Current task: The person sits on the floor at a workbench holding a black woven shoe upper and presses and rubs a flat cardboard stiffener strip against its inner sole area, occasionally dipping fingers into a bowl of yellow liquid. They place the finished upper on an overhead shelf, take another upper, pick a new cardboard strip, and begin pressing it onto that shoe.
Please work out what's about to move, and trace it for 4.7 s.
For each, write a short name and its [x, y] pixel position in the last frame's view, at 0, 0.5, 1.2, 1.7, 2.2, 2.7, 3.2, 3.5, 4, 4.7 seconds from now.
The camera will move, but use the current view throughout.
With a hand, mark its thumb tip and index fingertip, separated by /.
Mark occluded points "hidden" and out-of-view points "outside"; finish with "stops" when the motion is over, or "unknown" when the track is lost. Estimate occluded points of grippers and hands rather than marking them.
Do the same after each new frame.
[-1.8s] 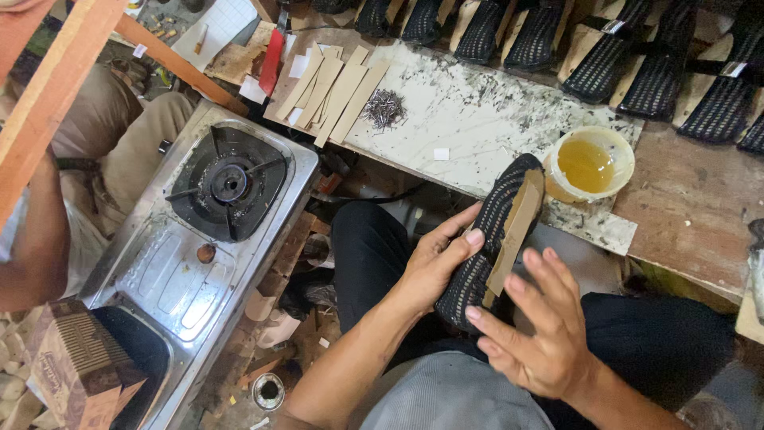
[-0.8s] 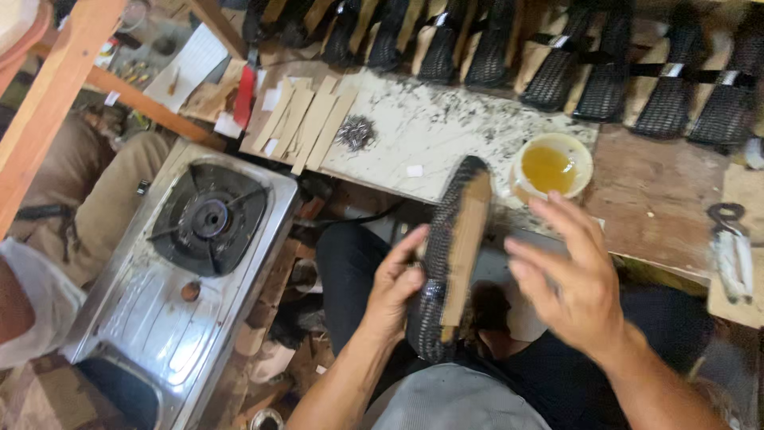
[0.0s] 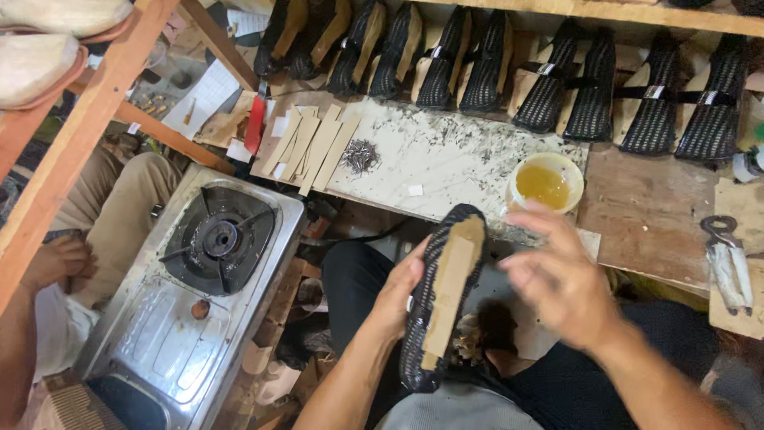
black woven shoe on a wooden last: [443, 299] [473, 305] [476, 313] [474, 317] [436, 285] [453, 294] [475, 300] [474, 300] [478, 304] [460, 300]
left hand: [417, 261]/[447, 235] [453, 265]/[475, 239] [461, 286]/[477, 247] [460, 296]/[475, 255] [400, 242]/[433, 226] [427, 267]/[447, 222] [454, 282]/[471, 233] [456, 291]/[470, 238] [460, 312]/[473, 253] [449, 249]/[473, 226]
right hand: [518, 278]/[509, 274] [479, 340]/[467, 292] [492, 333]/[473, 312] [498, 323]/[485, 302] [514, 216]/[535, 197] [537, 219]/[541, 238] [479, 288]/[482, 238] [485, 308]/[472, 284] [524, 276]/[512, 247] [477, 309]/[465, 286]

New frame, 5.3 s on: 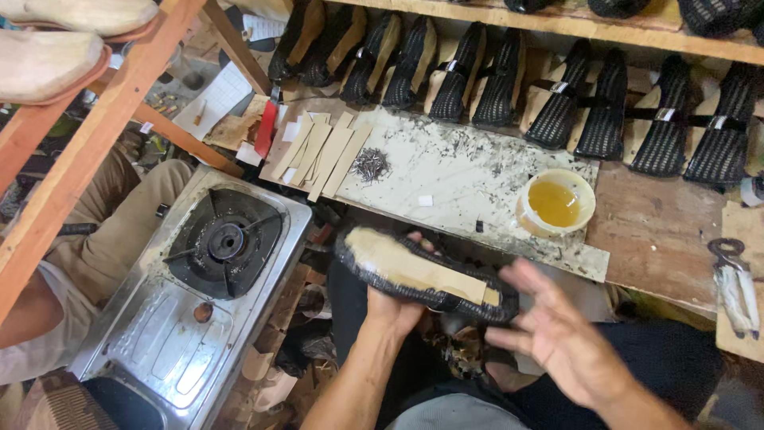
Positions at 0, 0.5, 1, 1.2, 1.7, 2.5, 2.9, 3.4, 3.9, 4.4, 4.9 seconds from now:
black woven shoe on a wooden last: [426, 275] [446, 309] [466, 307] [475, 311] [482, 309] [456, 294] [455, 293] [476, 295] [468, 291] [457, 296] [473, 288]
left hand: [384, 237]/[418, 229] [413, 298]/[448, 260] [436, 305]/[453, 257] [447, 313]/[464, 261] [454, 313]/[467, 257] [422, 283]/[448, 244] [432, 299]/[434, 244] [455, 304]/[454, 248] [447, 300]/[446, 248] [437, 298]/[434, 249] [451, 295]/[452, 245]
right hand: [537, 302]/[515, 257] [521, 238]/[543, 210] [493, 329]/[486, 296] [498, 311]/[490, 279] [501, 315]/[494, 285] [525, 251]/[526, 231] [545, 213]/[556, 226] [491, 305]/[484, 276] [476, 336]/[471, 308] [531, 226]/[555, 213] [480, 350]/[468, 310]

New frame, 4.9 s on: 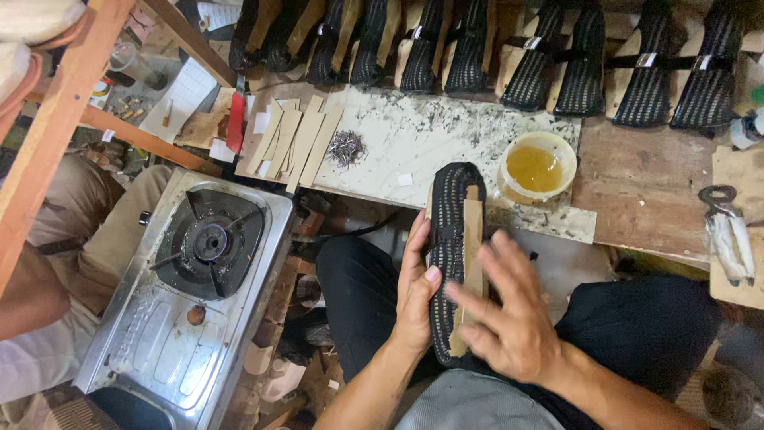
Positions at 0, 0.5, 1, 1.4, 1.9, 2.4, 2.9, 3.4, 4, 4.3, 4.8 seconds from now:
black woven shoe on a wooden last: [457, 264] [460, 265] [440, 270] [445, 262] [464, 261] [469, 267] [475, 271] [476, 270] [470, 265] [462, 260] [467, 283]
left hand: [435, 273]/[433, 222] [435, 265]/[435, 221] [412, 263]/[422, 224] [417, 259]/[431, 217] [437, 257]/[449, 216] [440, 255]/[455, 223] [449, 252]/[464, 227] [443, 250]/[467, 229] [437, 245]/[468, 228] [434, 263]/[438, 215] [431, 300]/[451, 239]
right hand: [467, 325]/[452, 287] [460, 334]/[446, 307] [506, 196]/[532, 161] [523, 233]/[521, 235] [464, 353]/[449, 318] [471, 342]/[455, 309] [463, 356]/[447, 332] [460, 358]/[446, 334] [467, 361]/[453, 332] [462, 339]/[450, 310] [487, 292]/[477, 266]

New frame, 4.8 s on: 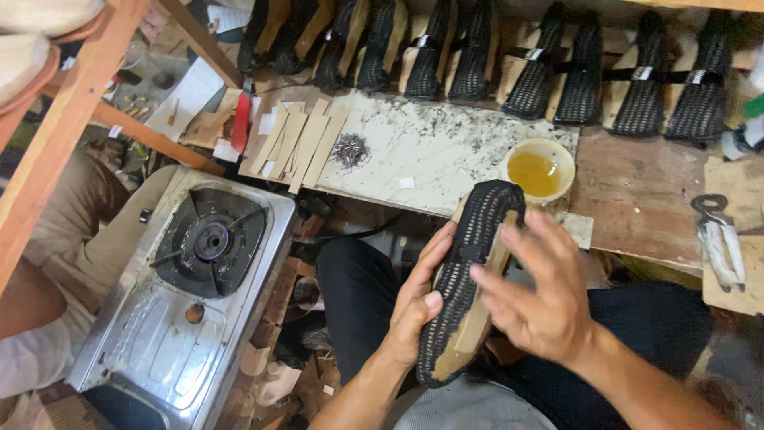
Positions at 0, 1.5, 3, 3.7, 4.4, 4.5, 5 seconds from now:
black woven shoe on a wooden last: [469, 283] [450, 294] [444, 297] [433, 298] [416, 305] [419, 306] [435, 291]
left hand: [433, 299]/[453, 240] [442, 272]/[451, 241] [437, 290]/[442, 247] [418, 282]/[433, 247] [393, 283]/[436, 252] [394, 286]/[438, 255] [413, 266]/[437, 237]
right hand: [489, 291]/[479, 266] [488, 276]/[483, 243] [508, 257]/[506, 237] [491, 257]/[487, 226] [525, 206]/[537, 198] [524, 203]/[534, 201] [450, 318]/[436, 290]

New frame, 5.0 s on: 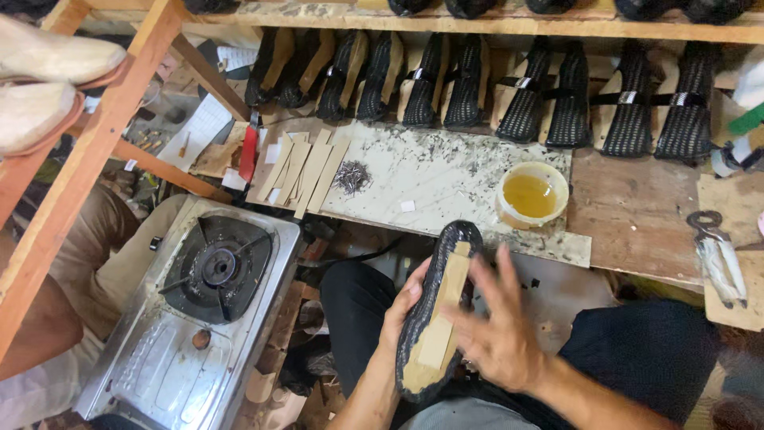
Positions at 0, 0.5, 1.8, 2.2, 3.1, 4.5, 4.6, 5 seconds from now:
black woven shoe on a wooden last: [438, 312] [430, 303] [434, 282] [435, 279] [479, 322] outside outside outside
left hand: [416, 287]/[439, 259] [402, 289]/[427, 252] [409, 269]/[426, 238] [414, 271]/[406, 237] [398, 323]/[418, 319] outside outside outside
right hand: [453, 339]/[439, 311] [505, 220]/[525, 188] [468, 328]/[454, 300] [463, 344]/[449, 313] [555, 308]/[572, 250] unknown

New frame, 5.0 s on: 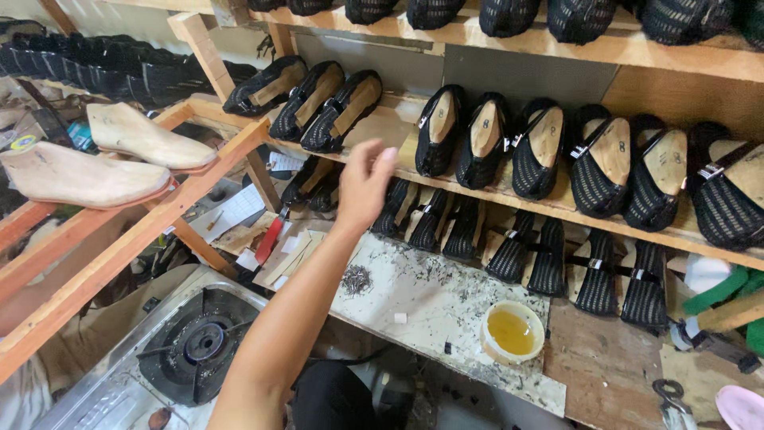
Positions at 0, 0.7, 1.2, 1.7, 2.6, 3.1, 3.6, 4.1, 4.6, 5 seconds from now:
black woven shoe on a wooden last: [441, 130] [396, 208] outside outside outside outside outside outside outside outside
left hand: [396, 136]/[384, 127] [364, 239]/[382, 210] outside/[408, 416] [404, 399]/[421, 371] [433, 405]/[444, 372] [392, 399]/[414, 376] [413, 398]/[438, 381] [436, 405]/[460, 384] [443, 427]/[464, 402] outside/[464, 405]

